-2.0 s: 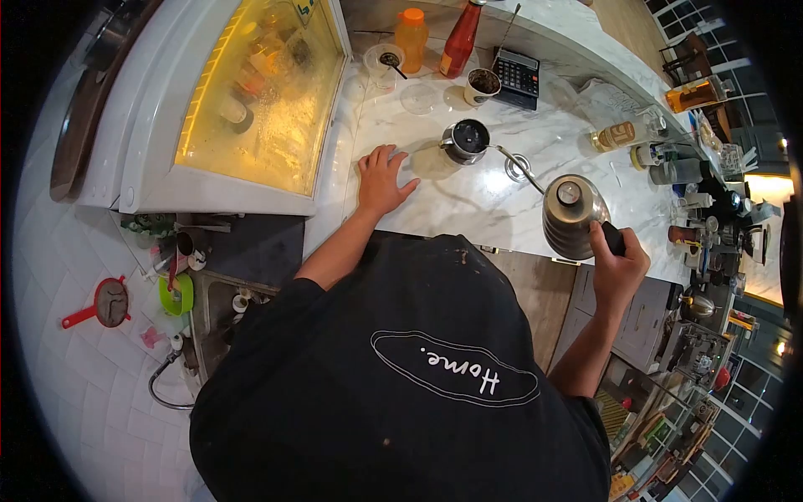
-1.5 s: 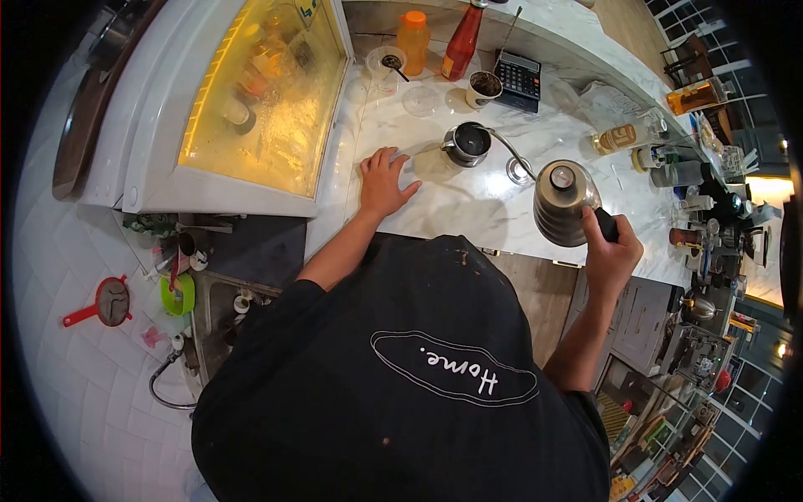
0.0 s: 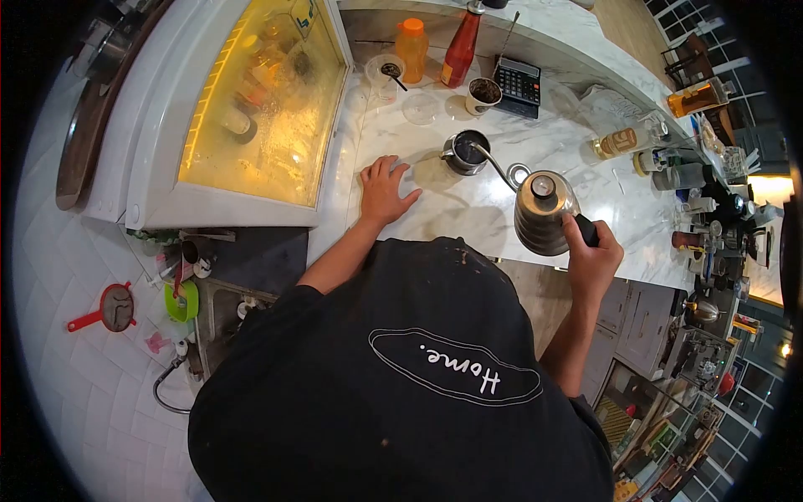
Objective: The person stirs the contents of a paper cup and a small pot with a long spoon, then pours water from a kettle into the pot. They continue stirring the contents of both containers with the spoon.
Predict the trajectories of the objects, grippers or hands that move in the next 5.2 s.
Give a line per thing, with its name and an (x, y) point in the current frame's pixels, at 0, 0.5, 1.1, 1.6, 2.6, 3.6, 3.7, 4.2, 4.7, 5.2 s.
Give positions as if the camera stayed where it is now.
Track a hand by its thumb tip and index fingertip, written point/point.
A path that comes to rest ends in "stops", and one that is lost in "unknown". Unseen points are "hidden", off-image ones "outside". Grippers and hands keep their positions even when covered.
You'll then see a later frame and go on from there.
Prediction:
steel gooseneck kettle: (546, 212) (546, 217) (564, 154) (562, 140) stops
paper cup of coffee grounds: (483, 95) (483, 95) (483, 95) (483, 95) (482, 97) (500, 98) (497, 104) (494, 144) (474, 163) (496, 182)
long twisted bar spoon: (503, 49) (503, 49) (503, 49) (503, 49) (503, 49) (612, 115) (615, 127) (616, 186) (601, 209) (610, 236)
left hand: (418, 192)/(407, 167) (418, 192)/(407, 166) (418, 180)/(407, 155) (434, 139)/(423, 114) (489, 115)/(480, 82) (508, 131)/(499, 65) (506, 142)/(497, 71) (498, 180)/(495, 103) (480, 197)/(476, 122) (498, 210)/(503, 144)
right hand: (570, 217)/(578, 235) (586, 224)/(586, 242) (594, 170)/(590, 186) (585, 152)/(581, 167) (509, 71)/(516, 68) (565, 101)/(563, 97) (566, 111)/(562, 108) (566, 161)/(561, 157) (551, 183)/(547, 177) (568, 209)/(564, 207)

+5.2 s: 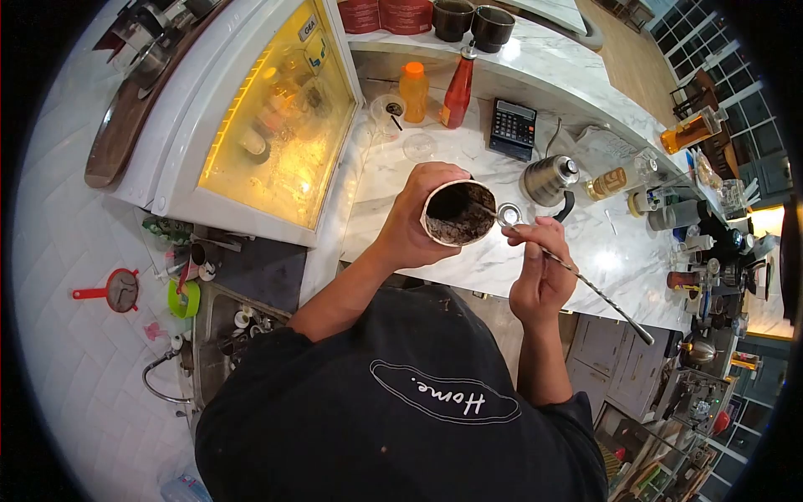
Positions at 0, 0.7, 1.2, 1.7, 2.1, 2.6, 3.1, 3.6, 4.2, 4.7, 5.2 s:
paper cup of coffee grounds: (458, 213) (490, 211) (512, 206) (519, 184) (512, 178) (506, 186) (478, 192) (436, 199) (406, 206) (397, 186) (402, 173)
long twisted bar spoon: (556, 260) (601, 264) (612, 237) (609, 200) (600, 193) (584, 210) (541, 200) (537, 197) (520, 195) (512, 199) (507, 206)
left hand: (463, 239)/(461, 179) (490, 235)/(487, 175) (511, 231)/(507, 174) (514, 208)/(513, 154) (509, 203)/(501, 151) (498, 209)/(496, 159) (470, 217)/(463, 167) (439, 217)/(421, 178) (417, 219)/(390, 192) (413, 200)/(381, 175) (435, 202)/(429, 187)
right hand: (522, 238)/(515, 234) (549, 239)/(547, 236) (566, 221)/(560, 219) (567, 193)/(561, 191) (563, 187)/(551, 185) (551, 199)/(538, 197) (527, 194)/(514, 196) (542, 192)/(528, 191) (515, 192)/(501, 189) (500, 195)/(489, 192) (494, 200)/(489, 194)

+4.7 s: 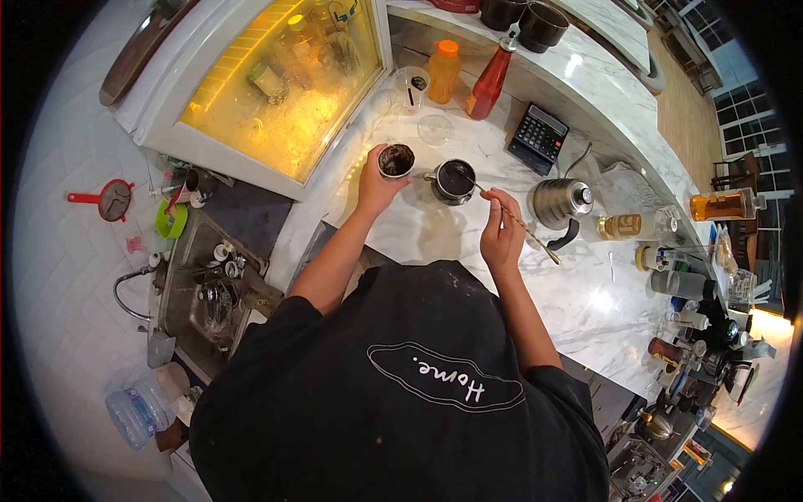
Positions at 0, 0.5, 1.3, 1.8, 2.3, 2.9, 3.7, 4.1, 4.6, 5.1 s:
long twisted bar spoon: (506, 210) (498, 215) (493, 214) (496, 216) (497, 220) (492, 229) (495, 220) (490, 223) (494, 225) (493, 229)
left hand: (410, 180)/(384, 146) (427, 189)/(424, 171) (429, 181)/(427, 174) stops
right hand: (496, 201)/(487, 195) (488, 205)/(485, 197) (482, 204)/(476, 196) (484, 205)/(480, 197) (485, 209)/(482, 200) stops

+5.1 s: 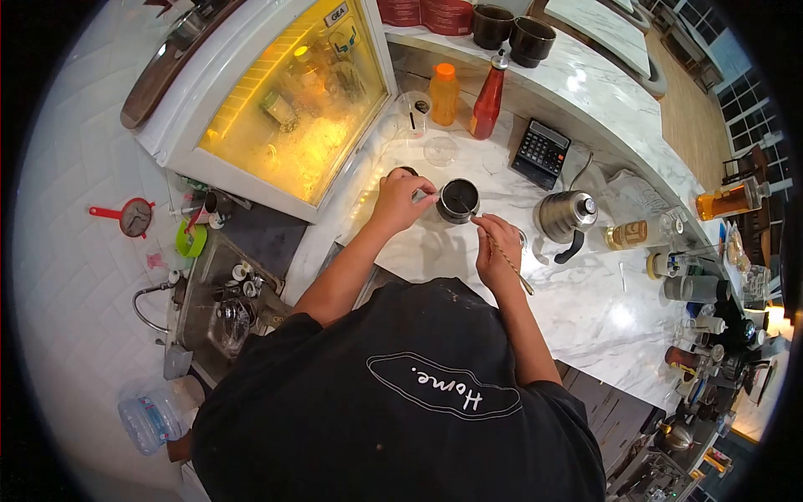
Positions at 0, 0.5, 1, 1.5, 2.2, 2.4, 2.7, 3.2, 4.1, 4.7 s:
long twisted bar spoon: (494, 243) (496, 241) (495, 242) (495, 239) (499, 242) (497, 241) (502, 245) (511, 239) (500, 242) (475, 228)
left hand: (434, 201)/(432, 192) (434, 200)/(432, 192) (434, 201)/(432, 193) (435, 202)/(433, 193) (435, 201)/(432, 193) (433, 203)/(432, 191) (420, 234)/(411, 202) (396, 224)/(376, 188) (408, 196)/(402, 160) (421, 200)/(414, 151)
right hand: (482, 229)/(478, 218) (482, 229)/(478, 218) (482, 229)/(478, 219) (484, 227)/(479, 217) (486, 231)/(484, 220) (485, 229)/(482, 218) (492, 233)/(488, 222) (502, 227)/(495, 217) (498, 235)/(496, 224) (478, 222)/(466, 209)

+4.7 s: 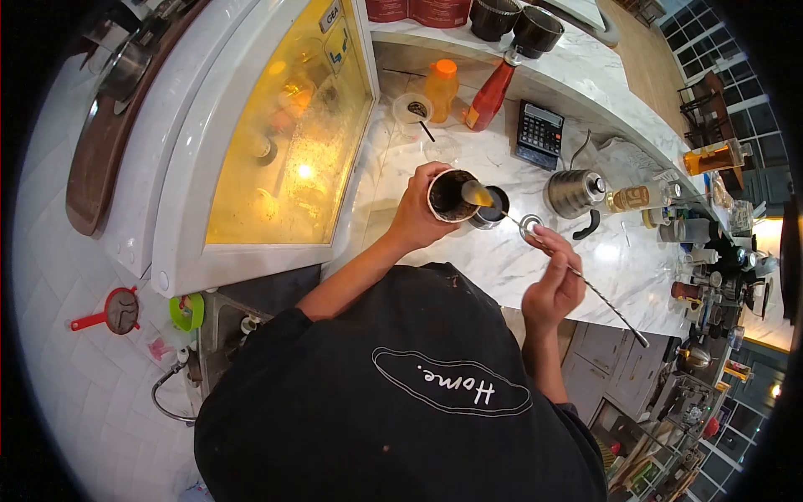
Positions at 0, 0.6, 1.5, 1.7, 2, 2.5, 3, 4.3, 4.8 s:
paper cup of coffee grounds: (453, 197) (458, 204) (462, 215) (466, 216) (463, 215) (467, 211) (468, 208) (419, 181) (419, 181)
long twisted bar spoon: (555, 256) (534, 262) (540, 251) (543, 248) (554, 241) (555, 244) (548, 239) stops
left hand: (462, 220)/(446, 169) (473, 224)/(457, 172) (472, 230)/(465, 182) (470, 231)/(471, 185) (470, 234)/(468, 184) (480, 229)/(469, 177) (480, 228)/(468, 176) (435, 209)/(407, 171) (473, 210)/(469, 203)
right hand: (557, 250)/(541, 238) (505, 239)/(499, 231) (512, 233)/(505, 228) (514, 232)/(507, 228) (521, 226)/(510, 227) (531, 225)/(512, 223) (529, 224)/(510, 221) (536, 227)/(523, 222) (531, 226)/(524, 223)

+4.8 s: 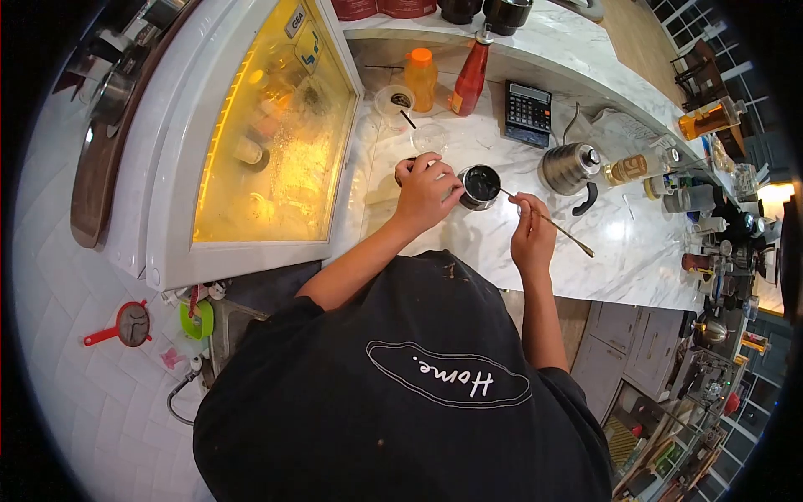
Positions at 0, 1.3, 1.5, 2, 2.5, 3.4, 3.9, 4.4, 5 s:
long twisted bar spoon: (534, 213) (528, 216) (525, 210) (528, 216) (533, 210) (540, 206) (548, 206) (549, 203) (557, 210)
right hand: (522, 202)/(514, 200) (512, 205)/(508, 201) (507, 199)/(503, 196) (515, 206)/(509, 202) (520, 203)/(516, 199) (524, 200)/(519, 194) (531, 198)/(522, 195) (533, 196)/(522, 194) (545, 201)/(533, 199)

